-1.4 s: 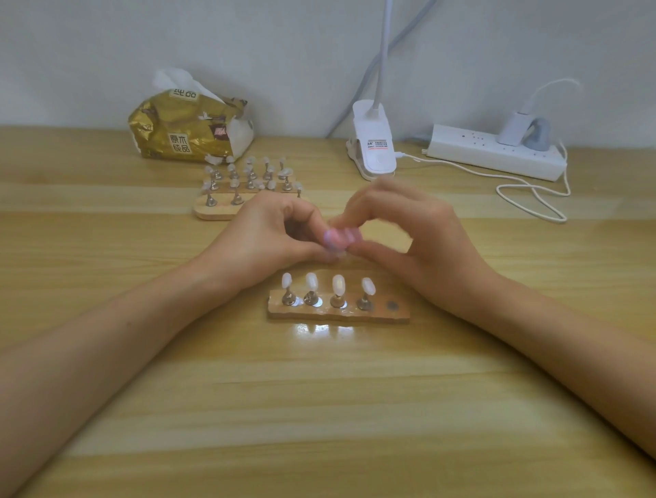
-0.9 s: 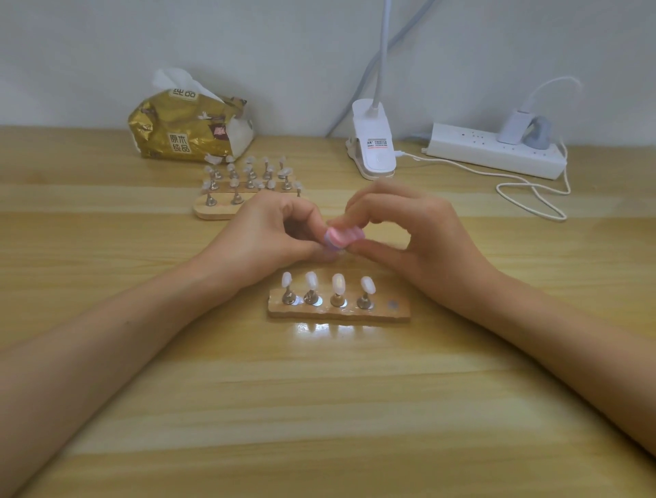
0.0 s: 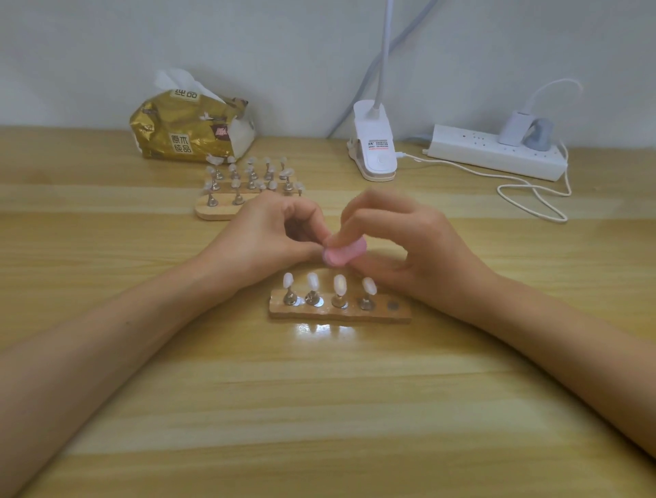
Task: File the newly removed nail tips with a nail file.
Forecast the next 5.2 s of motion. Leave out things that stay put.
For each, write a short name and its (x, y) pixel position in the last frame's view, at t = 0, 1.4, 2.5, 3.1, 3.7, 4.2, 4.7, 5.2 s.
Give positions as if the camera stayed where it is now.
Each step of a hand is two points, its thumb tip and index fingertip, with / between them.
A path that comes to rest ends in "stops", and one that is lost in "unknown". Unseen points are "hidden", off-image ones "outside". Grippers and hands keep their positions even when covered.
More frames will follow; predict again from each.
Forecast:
pink and purple nail buffer: (344, 253) (346, 238) (344, 240) (357, 229) (345, 242) (358, 233) (363, 234) (367, 235)
large white nail tip on metal stand: hidden hidden hidden (339, 246) (337, 247) (336, 248) (416, 282) (393, 296)
left hand: (343, 256)/(334, 250) (343, 256)/(334, 253) (344, 257)/(336, 251) (343, 258)/(337, 251) (343, 258)/(334, 251) (338, 260)/(337, 251) (433, 294)/(421, 282) (415, 311)/(400, 289)
right hand: (351, 250)/(344, 244) (350, 241)/(347, 233) (348, 242)/(342, 234) (357, 240)/(353, 230) (349, 248)/(346, 240) (358, 237)/(354, 231) (362, 245)/(348, 227) (352, 246)/(342, 231)

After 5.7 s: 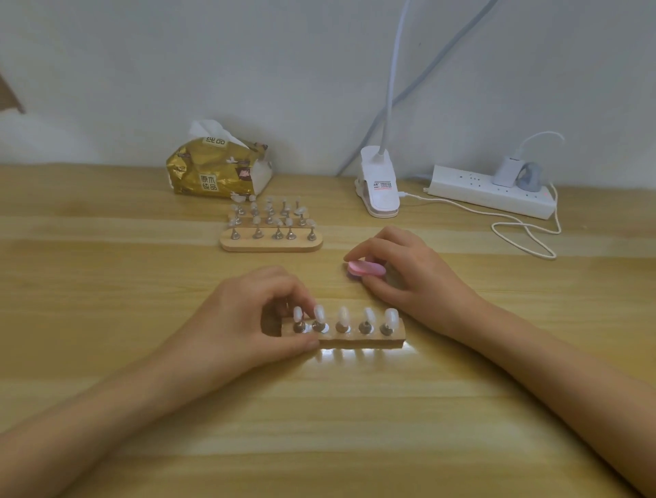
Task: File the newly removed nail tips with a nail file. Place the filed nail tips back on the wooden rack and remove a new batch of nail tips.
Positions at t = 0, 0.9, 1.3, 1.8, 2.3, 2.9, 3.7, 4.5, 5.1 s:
pink and purple nail buffer: (365, 269) (359, 272) (359, 272) (359, 272) (359, 272) (359, 272) hidden (422, 304) (395, 252)
rectangular wooden nail tip rack: (343, 332) (370, 338) (652, 282) outside outside outside hidden hidden hidden
oval wooden nail tip rack: (271, 240) (271, 240) (271, 240) (271, 240) (271, 240) (271, 240) (275, 244) (350, 293) (348, 323)
large white nail tip on metal stand: (390, 321) (417, 327) outside hidden hidden hidden hidden hidden hidden
small clear nail tip on metal stand: (234, 230) (234, 230) hidden hidden hidden hidden (234, 228) (306, 281) (307, 292)
small clear nail tip on metal stand: (257, 229) (257, 229) hidden hidden hidden hidden (254, 224) (333, 275) (331, 302)
left hand: (318, 345)/(320, 319) (350, 347)/(338, 327) (551, 316)/(556, 270) (597, 272)/(607, 269) (595, 274)/(613, 277) (609, 259)/(619, 268) (224, 261)/(210, 239) (318, 313)/(305, 276) (309, 305)/(305, 299)
right hand: (362, 272)/(346, 261) (409, 356)/(398, 333) (645, 316)/(653, 307) outside outside outside (310, 250)/(315, 227) (428, 319)/(414, 294) (399, 264)/(394, 253)

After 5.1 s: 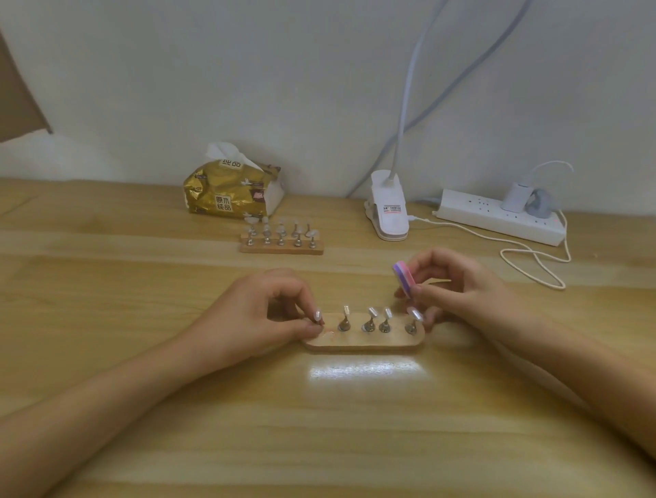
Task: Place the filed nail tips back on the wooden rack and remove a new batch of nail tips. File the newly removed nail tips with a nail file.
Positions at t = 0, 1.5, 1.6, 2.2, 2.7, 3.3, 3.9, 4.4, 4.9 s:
pink and purple nail buffer: (405, 278) (358, 274) (357, 274) (356, 273) (354, 274) (353, 278) (354, 281) (357, 275) (374, 254)
small clear nail tip on metal stand: (318, 318) (349, 283) (349, 285) (351, 287) hidden hidden hidden (352, 289) (352, 284)
left hand: (319, 331)/(315, 325) (352, 292)/(348, 290) (353, 293)/(350, 289) (354, 294)/(348, 290) (356, 298)/(351, 292) (356, 298)/(353, 292) (356, 297)/(350, 294) (354, 297)/(349, 293) (357, 298)/(356, 290)
right hand: (409, 291)/(404, 280) (358, 278)/(361, 273) (358, 276)/(361, 271) (356, 278)/(357, 273) (358, 284)/(353, 272) (358, 284)/(358, 275) (357, 283)/(361, 279) (360, 286)/(359, 274) (374, 268)/(373, 250)

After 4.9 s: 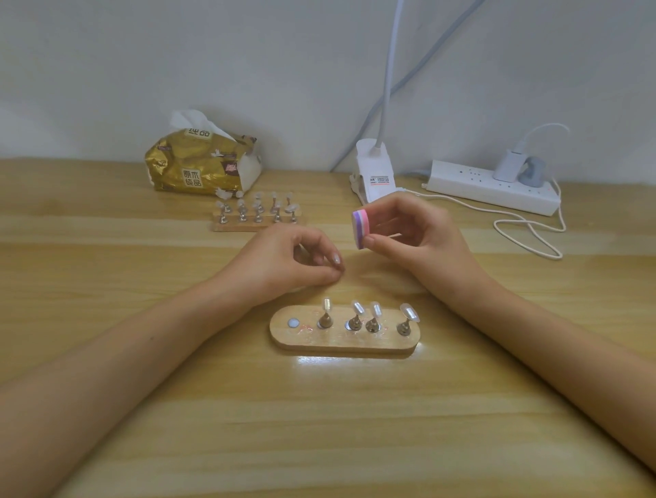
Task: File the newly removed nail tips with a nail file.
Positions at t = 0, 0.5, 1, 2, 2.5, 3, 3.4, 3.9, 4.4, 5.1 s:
pink and purple nail buffer: (361, 228) (354, 237) (343, 251) (348, 249) (352, 250) (355, 246) (359, 244) (352, 249) (352, 252) (356, 245)
right hand: (361, 241)/(359, 222) (352, 242)/(353, 235) (348, 259)/(345, 247) (361, 255)/(340, 234) (363, 257)/(345, 242) (363, 257)/(350, 245) (367, 256)/(348, 240) (363, 258)/(346, 244) (365, 262)/(349, 250) (364, 258)/(345, 243)

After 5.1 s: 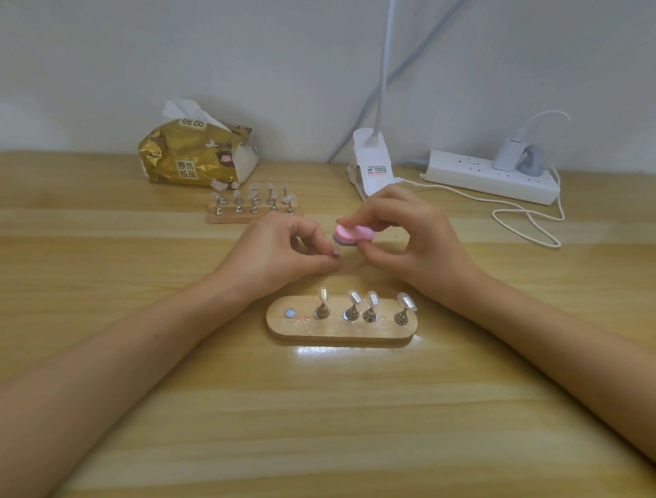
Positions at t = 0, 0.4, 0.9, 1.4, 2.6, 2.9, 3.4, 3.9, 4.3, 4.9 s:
pink and purple nail buffer: (353, 235) (357, 235) (351, 241) (357, 229) (347, 231) (348, 231) (345, 239) (339, 244) (335, 243) (340, 235)
small clear nail tip on metal stand: (335, 253) (336, 252) (336, 252) (331, 251) (291, 315) stops
small clear nail tip on metal stand: (323, 305) (323, 305) (323, 305) (323, 305) (325, 306) (320, 246) (327, 255) stops
left hand: (344, 263)/(335, 261) (344, 263)/(335, 263) (345, 263)/(336, 261) (340, 263)/(333, 257) (331, 316)/(322, 311) (335, 259)/(317, 256) (331, 268)/(332, 258) (331, 268)/(329, 256) (327, 268)/(321, 258) (332, 268)/(321, 262)
right hand: (361, 248)/(342, 233) (364, 246)/(345, 229) (360, 252)/(341, 232) (357, 235)/(350, 224) (349, 235)/(341, 227) (348, 237)/(344, 228) (344, 241)/(343, 234) (337, 248)/(336, 239) (332, 244)/(330, 237) (338, 238)/(336, 233)

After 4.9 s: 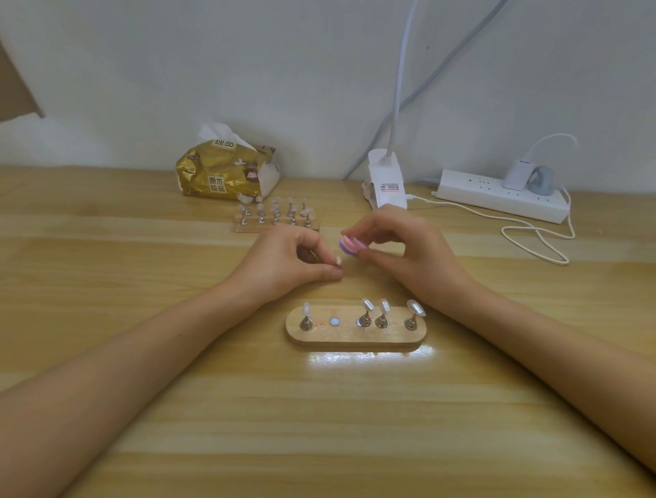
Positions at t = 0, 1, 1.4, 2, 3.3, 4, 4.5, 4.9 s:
pink and purple nail buffer: (353, 245) (344, 252) (342, 252) (342, 253) (345, 252) (344, 253) (342, 254) (340, 257)

